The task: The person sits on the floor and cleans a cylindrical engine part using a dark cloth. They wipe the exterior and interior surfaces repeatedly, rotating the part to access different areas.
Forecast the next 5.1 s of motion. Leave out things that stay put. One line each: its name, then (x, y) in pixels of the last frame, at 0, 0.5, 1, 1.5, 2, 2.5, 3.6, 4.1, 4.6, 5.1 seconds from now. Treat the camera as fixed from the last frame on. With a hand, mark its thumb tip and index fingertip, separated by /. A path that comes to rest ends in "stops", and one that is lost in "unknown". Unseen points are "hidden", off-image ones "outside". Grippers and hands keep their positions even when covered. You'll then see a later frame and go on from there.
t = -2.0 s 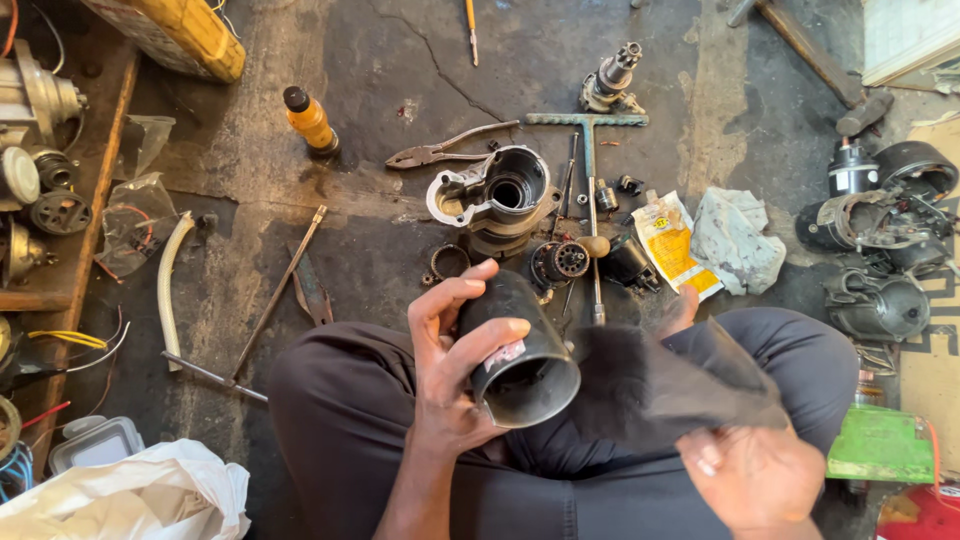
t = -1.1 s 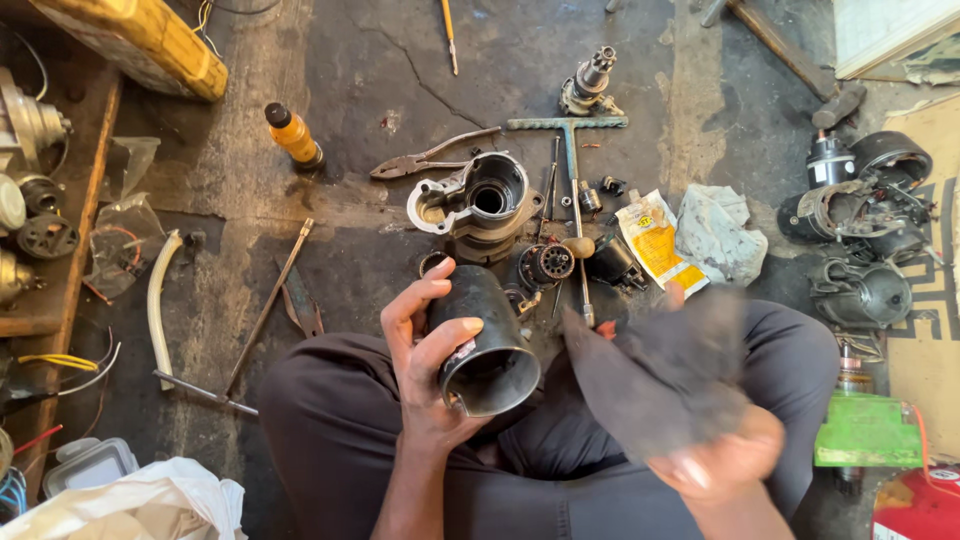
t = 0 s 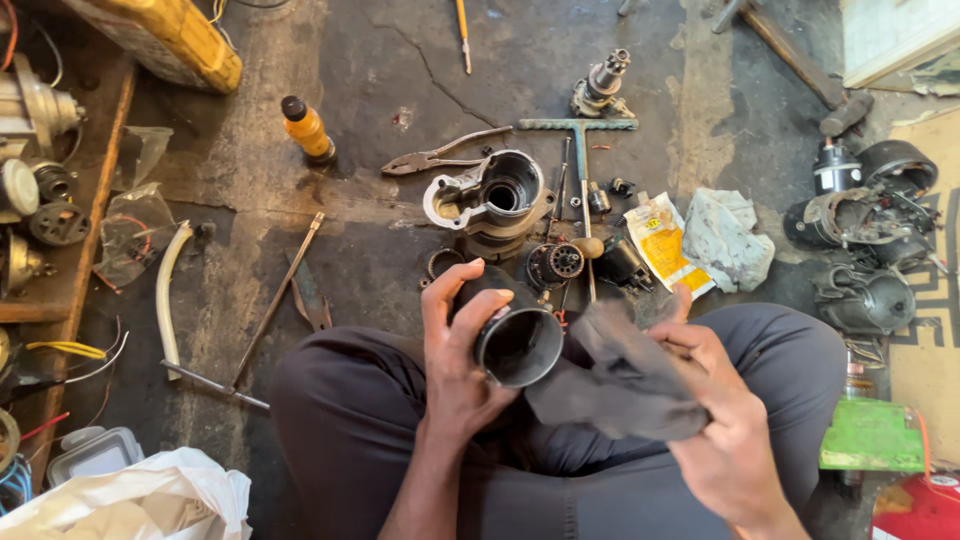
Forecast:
black cylindrical motor housing: (507, 330) (491, 341) (560, 404) (611, 455) (627, 408) (583, 318) (579, 314) (557, 330) (555, 315) (528, 309)
dark cloth: (618, 382) (605, 376) (660, 378) (691, 394) (735, 449) (586, 374) (596, 368) (556, 381) (580, 345) (653, 345)
left hand: (541, 342)/(502, 290) (533, 359)/(494, 292) (553, 454)/(593, 367) (588, 501)/(656, 403) (621, 452)/(670, 356) (568, 340)/(610, 295) (555, 322)/(602, 263) (536, 332)/(576, 288) (532, 323)/(569, 275) (540, 305)/(529, 256)
right hand: (649, 407)/(638, 351) (666, 350)/(607, 307) (706, 419)/(626, 323) (753, 377)/(642, 327) (712, 389)/(641, 359) (577, 407)/(574, 381) (565, 384)/(575, 366) (552, 388)/(549, 369) (555, 372)/(562, 355) (705, 300)/(650, 296)

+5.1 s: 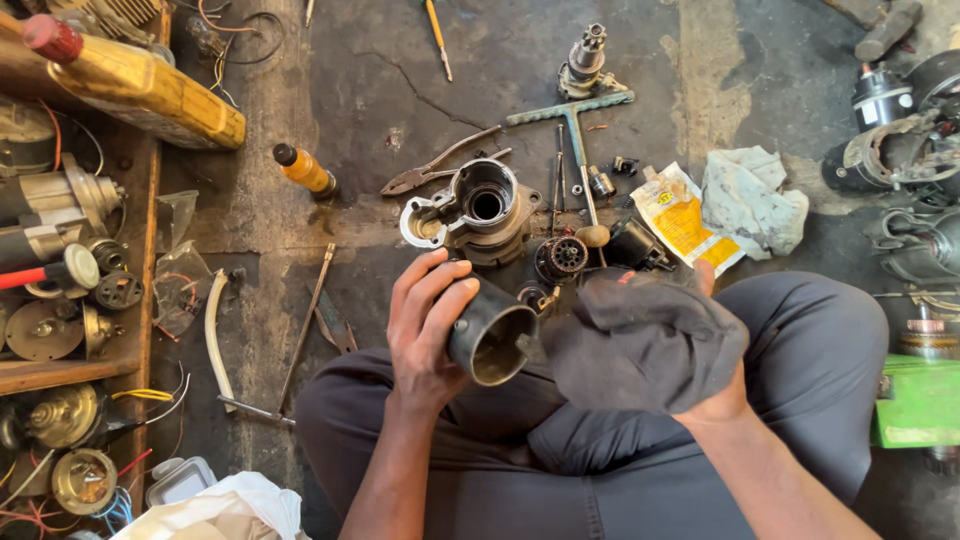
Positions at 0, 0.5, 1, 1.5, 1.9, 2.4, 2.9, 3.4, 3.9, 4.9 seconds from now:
black cylindrical motor housing: (485, 330) (492, 324) (484, 315) (473, 318) (489, 324) (453, 325) (455, 347) (468, 335) (483, 337) (484, 346)
dark cloth: (642, 345) (540, 396) (604, 356) (611, 319) (604, 278) (611, 285) (636, 315) (589, 372) (587, 380) (584, 397)
left hand: (504, 322)/(473, 280) (497, 315)/(501, 291) (502, 313)/(472, 269) (498, 306)/(454, 267) (499, 321)/(473, 275) (477, 313)/(431, 276) (485, 335)/(435, 296) (486, 336)/(453, 288) (483, 342)/(480, 300) (505, 351)/(477, 298)
right hand: (700, 289)/(641, 290) (533, 388)/(528, 395) (652, 340)/(612, 304) (658, 308)/(629, 292) (601, 349)/(571, 344) (539, 346)/(542, 346) (708, 252)/(677, 242) (610, 385)/(608, 320) (539, 403)/(538, 390) (630, 412)/(628, 369)

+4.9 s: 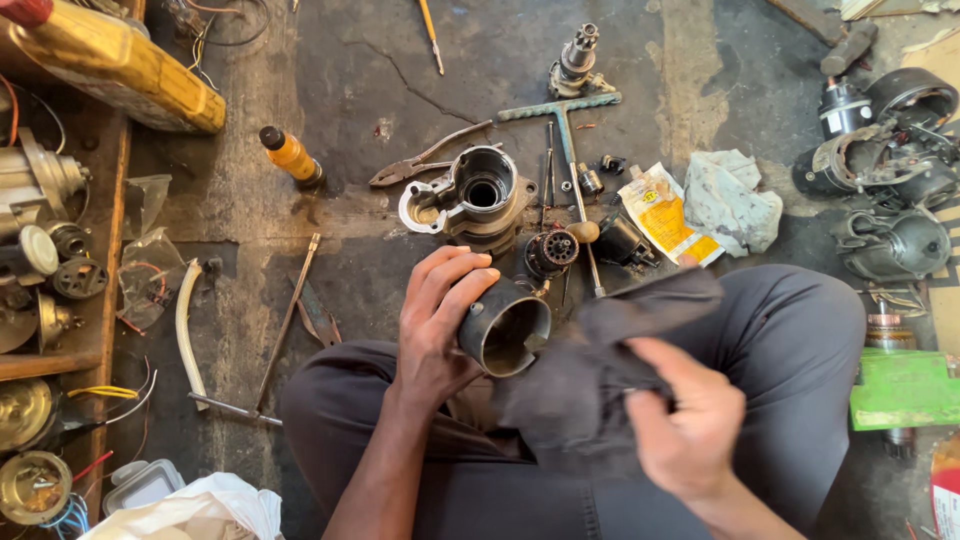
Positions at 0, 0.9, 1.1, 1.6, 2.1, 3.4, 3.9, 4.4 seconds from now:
black cylindrical motor housing: (498, 322) (502, 322) (510, 322) (521, 324) (481, 304) (488, 315) (490, 315) (474, 312)
dark cloth: (593, 375) hidden hidden (540, 382) (535, 367) (507, 368) (510, 373) (587, 367)
left hand: (517, 330)/(495, 273) (518, 328)/(514, 288) (517, 325)/(518, 287) (521, 319)/(516, 286) (507, 301)/(467, 261) (503, 314)/(474, 281) (501, 306)/(475, 274) (490, 299)/(455, 271)
right hand: (635, 390)/(633, 348) (528, 391)/(518, 373) (526, 385)/(518, 375) (527, 365)/(517, 350) (566, 406)/(551, 371) (522, 399)/(492, 366) (521, 377)/(486, 336) (618, 394)/(628, 330)

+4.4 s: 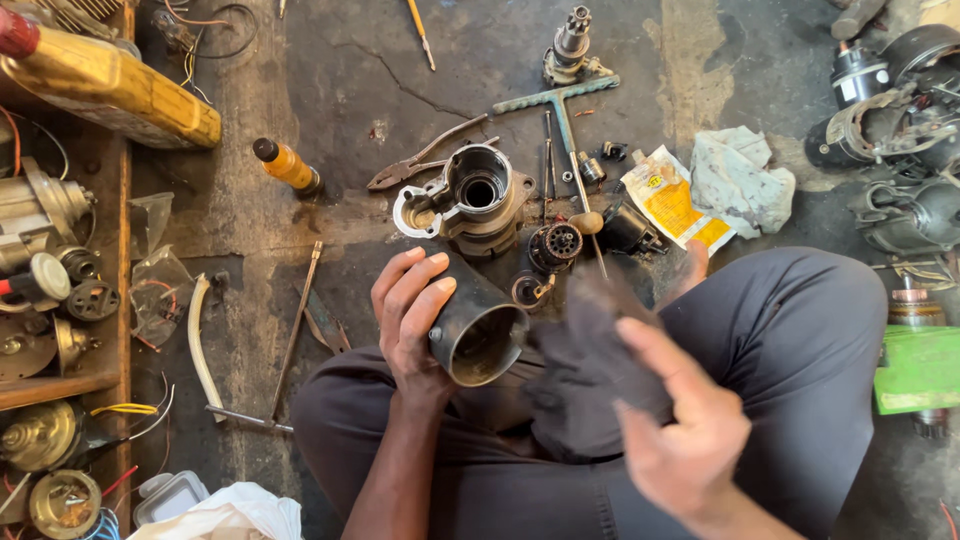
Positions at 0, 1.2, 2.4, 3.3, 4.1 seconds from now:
black cylindrical motor housing: (468, 322) (485, 321) (498, 329) (542, 359) (536, 346)
dark cloth: (588, 372) (544, 372) (588, 366) (677, 387) (540, 419)
left hand: (485, 306)/(445, 283) (498, 316)/(484, 296) (539, 330)/(482, 276) (566, 383)/(561, 326) (536, 348)/(552, 318)
right hand: (624, 396)/(629, 331) (548, 402)/(528, 357) (587, 426)/(566, 377) (714, 485)/(696, 419) (544, 416)/(551, 402)

